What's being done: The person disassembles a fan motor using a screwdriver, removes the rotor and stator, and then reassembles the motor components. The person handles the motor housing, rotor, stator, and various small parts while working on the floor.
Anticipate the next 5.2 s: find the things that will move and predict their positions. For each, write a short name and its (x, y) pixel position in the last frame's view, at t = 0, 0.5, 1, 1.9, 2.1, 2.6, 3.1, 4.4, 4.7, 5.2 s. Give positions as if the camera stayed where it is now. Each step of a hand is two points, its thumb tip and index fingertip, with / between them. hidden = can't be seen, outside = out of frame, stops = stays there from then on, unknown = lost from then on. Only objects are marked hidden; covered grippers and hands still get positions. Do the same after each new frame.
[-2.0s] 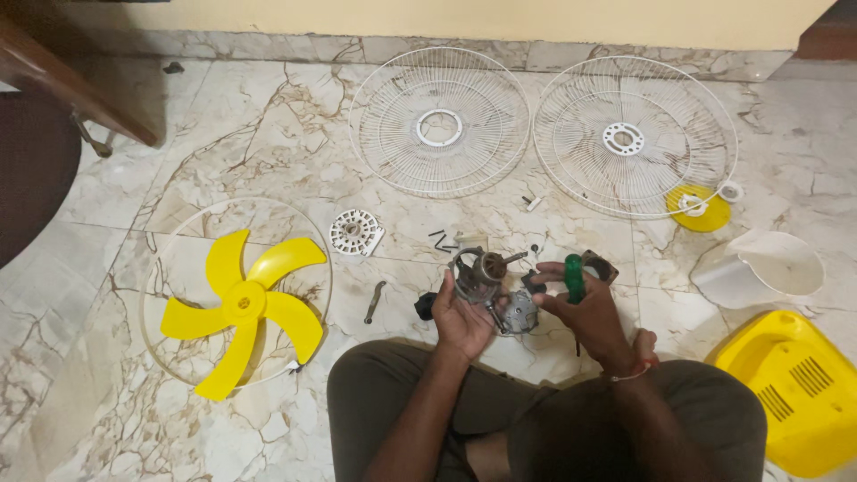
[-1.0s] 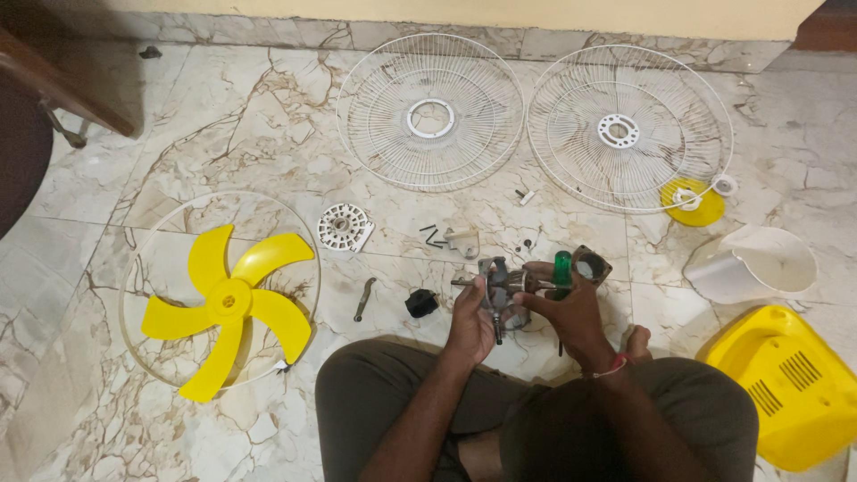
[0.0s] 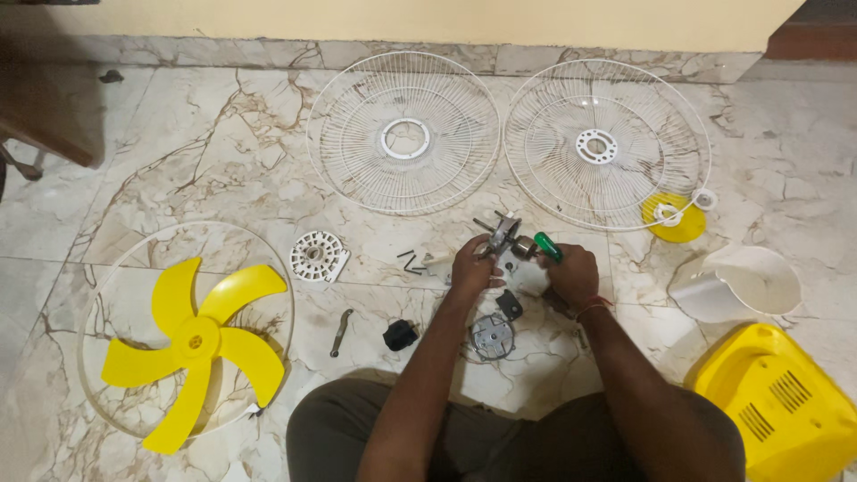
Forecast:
metal motor housing with rotor and shaft: (505, 238) (504, 254) (503, 265) (503, 265) (503, 265) (504, 260) (456, 296) (432, 309) stops
green-handled screwdriver: (549, 249) (542, 254) (534, 369) (539, 338) (535, 334) (536, 351) stops
left hand: (492, 260)/(489, 237) (486, 272)/(484, 259) (413, 290)/(409, 336) (471, 300)/(460, 300) (501, 299)/(470, 256) (514, 262)/(501, 252) (425, 287)/(455, 287) (423, 299)/(436, 292) (418, 299)/(430, 291) (391, 299)/(435, 289)
right hand: (540, 257)/(543, 257) (539, 259)/(540, 257) (542, 284)/(539, 333) (524, 312)/(533, 329) (529, 324)/(544, 332) (538, 344)/(541, 341) (497, 320)/(504, 287) (592, 266)/(613, 235) (586, 274)/(609, 249) (548, 305)/(567, 284)

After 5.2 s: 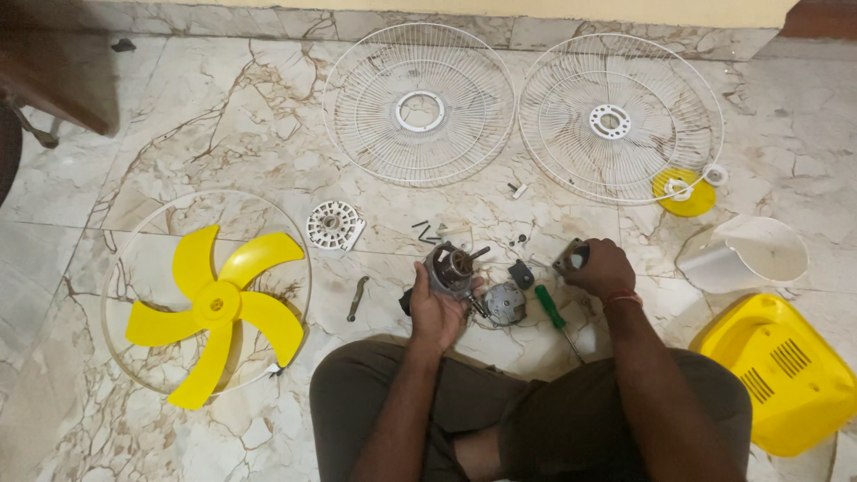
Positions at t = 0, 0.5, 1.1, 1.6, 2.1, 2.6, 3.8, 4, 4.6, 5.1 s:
metal motor housing with rotor and shaft: (451, 268) (453, 266) (460, 267) (459, 268) (464, 270) (467, 269) (480, 278) stops
square motor stator with copper windings: (576, 260) (578, 228) (561, 251) (547, 243) (538, 250) (521, 255) (503, 271) (502, 274) stops
left hand: (413, 263)/(454, 255) (422, 261)/(457, 254) (430, 261)/(466, 257) (432, 261)/(455, 244) (438, 261)/(457, 243) (457, 263)/(466, 241) (477, 274)/(480, 248) (480, 275)/(482, 251) (481, 275)/(483, 252) (465, 270)/(484, 257)
right hand: (562, 276)/(581, 256) (589, 239)/(571, 210) (593, 264)/(544, 229) (538, 268)/(546, 218) (537, 271)/(537, 226) (521, 281)/(523, 235) (499, 299)/(504, 250) (499, 304)/(501, 252) (497, 310)/(498, 255) (483, 305)/(498, 253)

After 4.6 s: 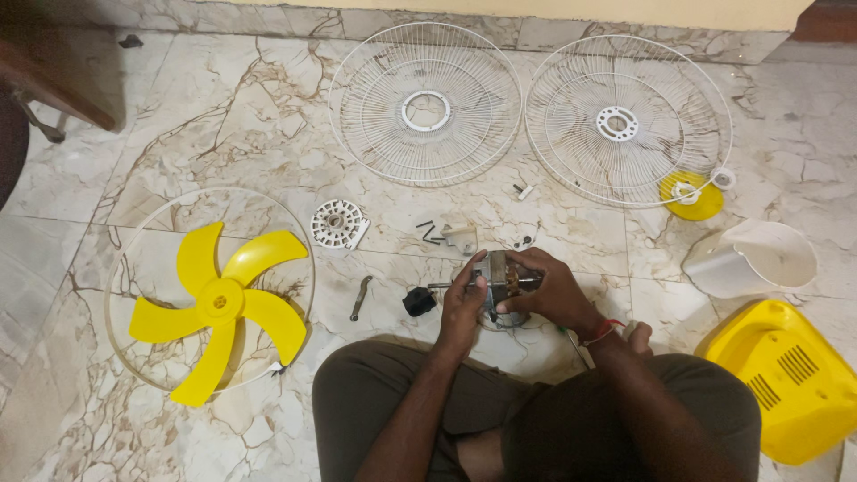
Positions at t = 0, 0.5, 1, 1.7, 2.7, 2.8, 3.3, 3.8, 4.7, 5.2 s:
metal motor housing with rotor and shaft: (482, 284) (479, 284) (470, 294) (460, 284) (446, 275) stops
square motor stator with copper windings: (503, 278) (500, 280) (470, 286) (460, 278) (453, 256) (454, 258) stops
silver motor end cover: (509, 316) (509, 316) (509, 316) (509, 316) (502, 307) (502, 306) (502, 312) (498, 313) (535, 253) (535, 256)
left hand: (484, 276)/(486, 253) (468, 271)/(488, 258) (430, 267)/(487, 262) (419, 265)/(474, 257) (406, 261)/(452, 243) stops
right hand: (499, 312)/(501, 256) (486, 307)/(502, 255) (560, 240)/(541, 235) (548, 250)/(548, 268) (507, 317)/(510, 285) (504, 317)/(508, 287) (512, 307)/(490, 298) (509, 305)/(503, 278) (531, 283)/(538, 236) (534, 284)/(537, 220)

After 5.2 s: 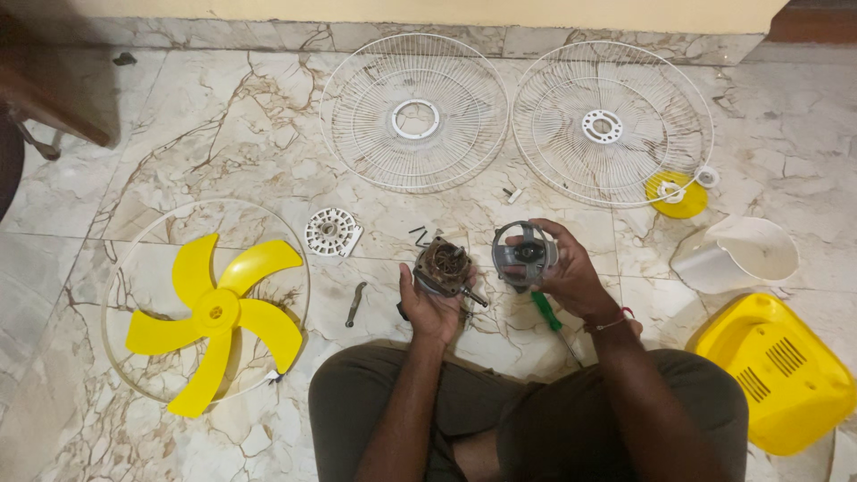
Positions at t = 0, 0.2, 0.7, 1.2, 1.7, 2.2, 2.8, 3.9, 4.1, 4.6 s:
metal motor housing with rotor and shaft: (439, 281) (444, 282) (456, 292) (463, 296) (463, 297) (464, 299) (466, 301) (471, 301) stops
square motor stator with copper windings: (443, 265) (448, 265) (460, 276) (464, 284) (466, 285) (466, 286) (469, 287) (472, 287) (474, 287) (480, 290)
silver motor end cover: (524, 253) (527, 246) (503, 265) (480, 289) (476, 289) (476, 289) (477, 290) (476, 288) (477, 287) (485, 288)
left hand: (398, 266)/(444, 248) (411, 263)/(450, 250) (425, 264)/(463, 255) (432, 257)/(477, 258) (435, 258)/(480, 259) (438, 259)/(480, 259) (441, 259)/(480, 261) (437, 259)/(486, 265) (439, 261)/(486, 265) (458, 265)/(490, 269)
right hand: (526, 283)/(528, 220) (528, 275)/(536, 212) (515, 290)/(501, 238) (493, 325)/(490, 264) (487, 323)/(485, 261) (488, 322)/(485, 263) (486, 323)/(484, 266) (517, 306)/(515, 248) (510, 310)/(500, 256) (506, 308)/(490, 258)

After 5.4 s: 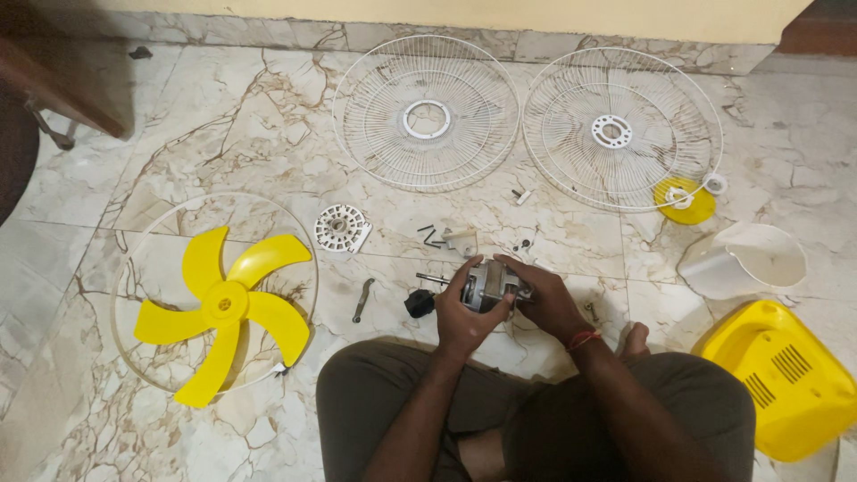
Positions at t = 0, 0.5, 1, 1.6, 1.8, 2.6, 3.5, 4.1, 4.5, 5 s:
metal motor housing with rotor and shaft: (475, 285) (475, 301) (471, 296) (469, 295) (469, 296) (465, 290) (436, 262) (385, 262) (403, 266) (457, 283)
square motor stator with copper windings: (493, 283) (477, 288) (472, 284) (470, 283) (471, 284) (466, 280) (438, 253) (388, 253) (405, 257) (459, 272)
silver motor end cover: (512, 284) (476, 292) (472, 284) (470, 283) (471, 284) (468, 277) (441, 246) (390, 246) (408, 250) (467, 264)
left hand: (509, 297)/(484, 258) (450, 272)/(486, 266) (441, 263)/(478, 260) (440, 262)/(480, 263) (440, 261)/(477, 262) (425, 258)/(474, 256) (401, 247)/(429, 231) (354, 253)/(377, 227) (365, 249)/(404, 231) (424, 251)/(469, 249)
right hand: (509, 300)/(500, 256) (498, 315)/(496, 265) (492, 317)/(499, 266) (497, 314)/(497, 286) (491, 319)/(496, 274) (614, 243)/(617, 235) (529, 261)/(527, 253) (552, 259)/(547, 248) (524, 261)/(523, 238) (477, 304)/(460, 233)

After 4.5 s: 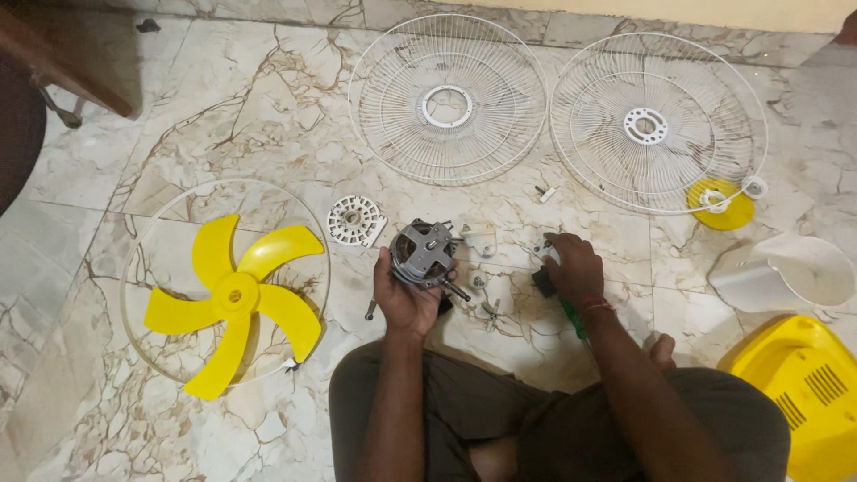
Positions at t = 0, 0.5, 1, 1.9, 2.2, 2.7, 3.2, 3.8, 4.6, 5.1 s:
metal motor housing with rotor and shaft: (419, 268) (474, 284) (471, 279) (469, 283) (470, 284) (464, 273) (469, 274) (471, 281) (480, 284) (399, 268)
square motor stator with copper windings: (422, 258) (477, 273) (476, 266) (473, 271) (474, 272) (465, 259) (473, 258) (474, 267) (484, 274) (401, 259)
silver motor end cover: (424, 250) (489, 270) (547, 254) (505, 270) (505, 268) (576, 223) (538, 242) (504, 261) (492, 268) (402, 251)
left hand: (379, 250)/(421, 230) (440, 250)/(488, 248) (433, 246)/(486, 249) (441, 247)/(479, 243) (442, 247)/(481, 245) (424, 244)/(471, 244) (433, 245)/(478, 242) (444, 243)/(484, 244) (458, 248)/(486, 247) (370, 247)/(397, 230)
right hand: (545, 259)/(545, 235) (497, 312)/(482, 236) (545, 299)/(542, 216) (508, 308)/(495, 236) (508, 308)/(494, 236) (562, 264)/(583, 184) (531, 283)/(536, 205) (506, 296)/(499, 228) (497, 311)/(491, 226) (555, 228)/(582, 187)

